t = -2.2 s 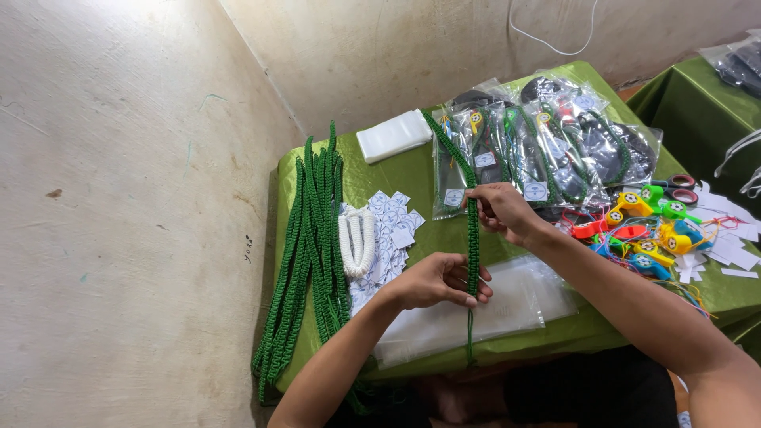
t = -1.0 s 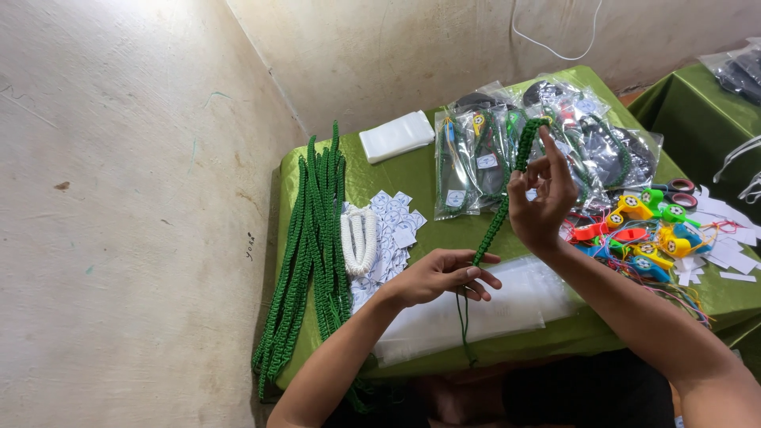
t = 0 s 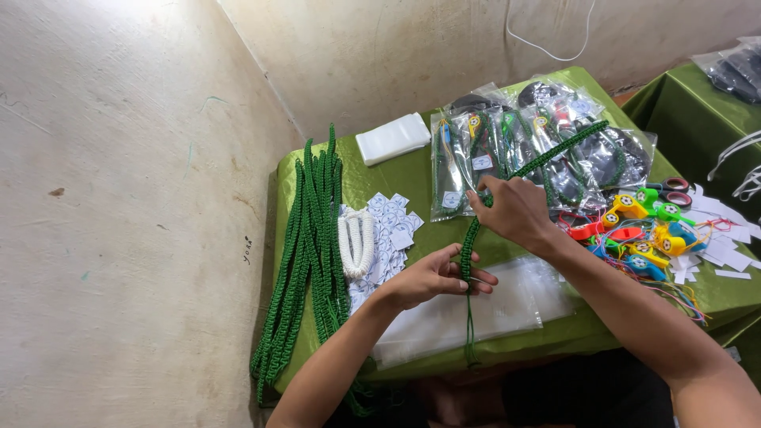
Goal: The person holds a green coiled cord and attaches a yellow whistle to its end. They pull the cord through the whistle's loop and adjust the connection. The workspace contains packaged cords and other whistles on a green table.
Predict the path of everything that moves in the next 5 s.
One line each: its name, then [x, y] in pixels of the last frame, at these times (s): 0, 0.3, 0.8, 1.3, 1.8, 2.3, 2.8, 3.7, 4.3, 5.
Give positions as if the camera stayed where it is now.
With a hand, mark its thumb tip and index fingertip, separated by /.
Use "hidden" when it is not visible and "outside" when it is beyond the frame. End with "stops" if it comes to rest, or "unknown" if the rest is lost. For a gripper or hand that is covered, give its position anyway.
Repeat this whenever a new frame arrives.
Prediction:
green braided cord: [497, 188] [478, 174] [457, 190] [466, 187] [467, 186] [459, 177] stops
left hand: [465, 290]/[479, 262] [469, 298]/[482, 263] [476, 294]/[484, 272] [475, 277]/[484, 266] [476, 284]/[483, 266] [465, 253]/[471, 249] [468, 260]/[468, 240] [465, 255]/[460, 240] [461, 246]/[459, 242] [463, 259]/[458, 249]
right hand: [472, 192]/[482, 192] [462, 193]/[464, 187] [448, 212]/[442, 192] [457, 202]/[458, 194] [470, 189]/[494, 210] [456, 198]/[492, 221] [472, 253]/[470, 263] [465, 267]/[457, 268] [463, 268]/[462, 272] [463, 274]/[461, 278]

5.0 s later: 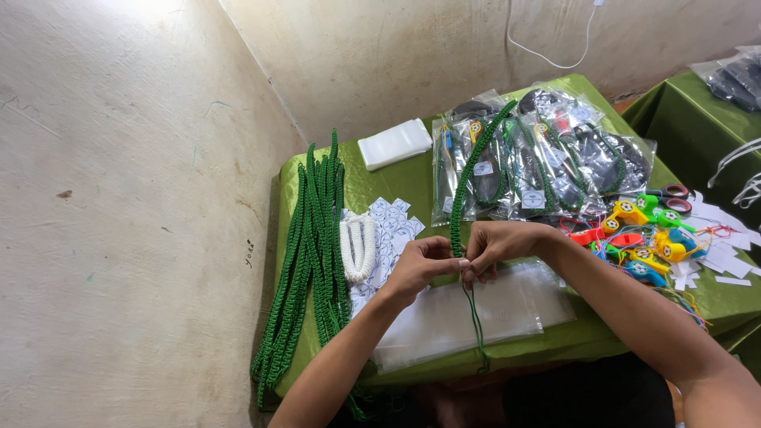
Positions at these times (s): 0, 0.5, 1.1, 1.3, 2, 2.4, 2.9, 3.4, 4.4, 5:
green braided cord: [464, 180] [463, 180] [464, 181] [465, 182] [465, 186] [465, 188] [459, 190] [454, 196] [445, 205] [440, 207]
left hand: [465, 264]/[460, 254] [466, 254]/[461, 251] [460, 243]/[462, 251] [468, 257]/[465, 242] [459, 243]/[457, 244] [468, 262]/[463, 236] [459, 245]/[454, 240] [459, 239]/[456, 232] [455, 237]/[453, 226] [457, 239]/[450, 231]
right hand: [464, 279]/[463, 282] [465, 278]/[464, 283] [467, 282]/[466, 285] [467, 288]/[464, 289] [467, 289]/[470, 292] [465, 292]/[469, 295] [466, 289]/[469, 292] [470, 299]/[472, 301] [462, 292]/[477, 297] [453, 275]/[468, 282]

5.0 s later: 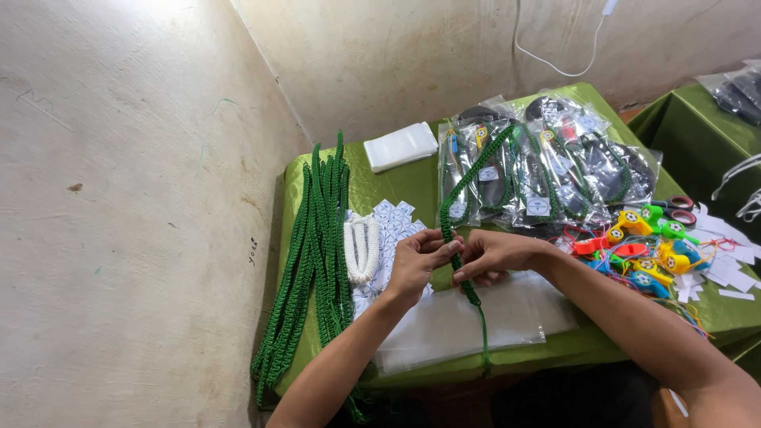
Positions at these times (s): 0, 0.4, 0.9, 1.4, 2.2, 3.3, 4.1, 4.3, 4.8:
green braided cord: [445, 212] [445, 209] [434, 207] [427, 209] [433, 230] [444, 244] [446, 243] [445, 248] [443, 255]
left hand: [461, 244]/[453, 236] [454, 233]/[454, 237] [444, 232]/[440, 221] [436, 223]/[437, 223] [433, 226]/[417, 197] [444, 235]/[421, 195] [447, 229]/[451, 225] [442, 228]/[443, 213] [442, 224]/[448, 225]
right hand: [456, 279]/[471, 287] [456, 283]/[463, 292] [457, 292]/[475, 295] [461, 290]/[475, 296] [459, 300]/[486, 297] [457, 290]/[469, 297] [455, 287]/[471, 294] [456, 298]/[474, 303] [451, 276]/[455, 286]

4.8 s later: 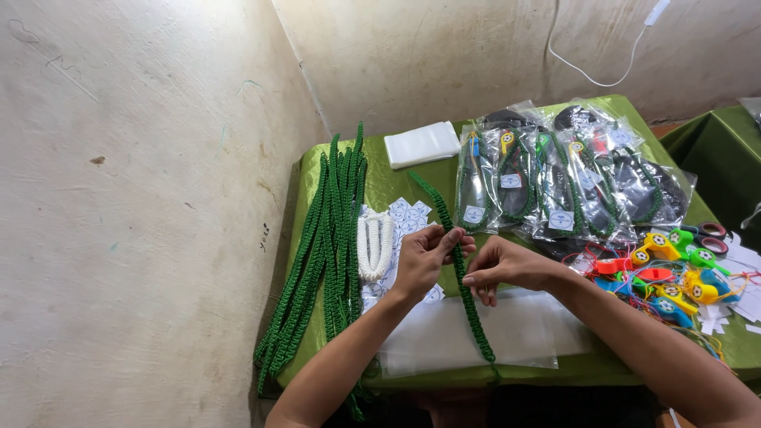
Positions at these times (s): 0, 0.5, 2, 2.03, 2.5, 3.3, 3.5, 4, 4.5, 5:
green braided cord: [458, 262] [459, 270] [465, 287] stops
left hand: [460, 230]/[465, 231] [452, 226]/[455, 215] [452, 229]/[457, 218] [452, 229]/[457, 218] [445, 224]/[458, 231] [457, 230]/[460, 232] [458, 229]/[463, 231] [450, 227]/[455, 225] [456, 228]/[457, 221] [450, 226]/[452, 217]
right hand: [464, 285]/[467, 295] [466, 294]/[472, 305] [464, 292]/[470, 302] [465, 292]/[471, 301] [467, 301]/[473, 309] [460, 293]/[477, 302] [459, 298]/[478, 306] [460, 305]/[479, 311] [454, 284]/[469, 297] [458, 289]/[464, 299]

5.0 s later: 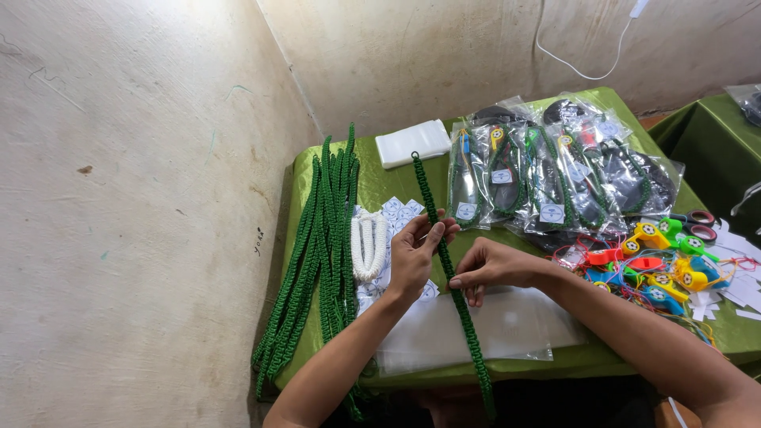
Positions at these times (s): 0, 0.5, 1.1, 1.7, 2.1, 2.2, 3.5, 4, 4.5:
green braided cord: [454, 285] [449, 294] [455, 297] stops
left hand: [442, 224]/[444, 214] [443, 222]/[450, 228] [453, 229]/[454, 225] [435, 220]/[441, 231] [435, 220]/[435, 211] [433, 219]/[432, 209] [416, 215]/[420, 221] [422, 224]/[426, 208] [420, 223]/[424, 209]

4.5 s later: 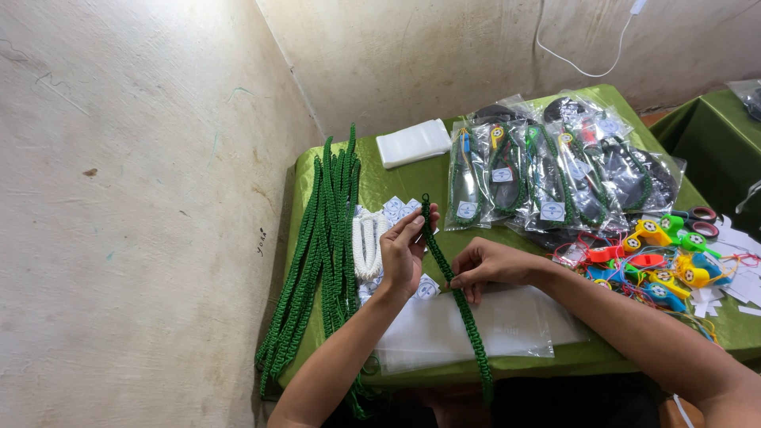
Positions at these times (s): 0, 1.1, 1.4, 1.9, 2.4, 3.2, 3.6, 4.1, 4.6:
green braided cord: [460, 300] [462, 304] [446, 311] stops
yellow soccer-ball whistle: [652, 233] [652, 233] [652, 233] [652, 233] [652, 233] [655, 237] [658, 228] [589, 236] [471, 229]
left hand: [421, 222]/[425, 209] [410, 209]/[425, 214] [417, 212]/[431, 221] [417, 219]/[441, 222] [422, 223]/[444, 225] [423, 225]/[446, 227] [425, 225]/[448, 228] [427, 226]/[438, 238] [458, 237]/[433, 239]
right hand: [455, 288]/[456, 290] [454, 292]/[452, 293] [457, 283]/[455, 288] [510, 199]/[514, 216] [689, 200]/[681, 191] [659, 233]/[652, 228] [649, 239]/[649, 218] [594, 251]/[579, 222] [475, 239]/[462, 218]

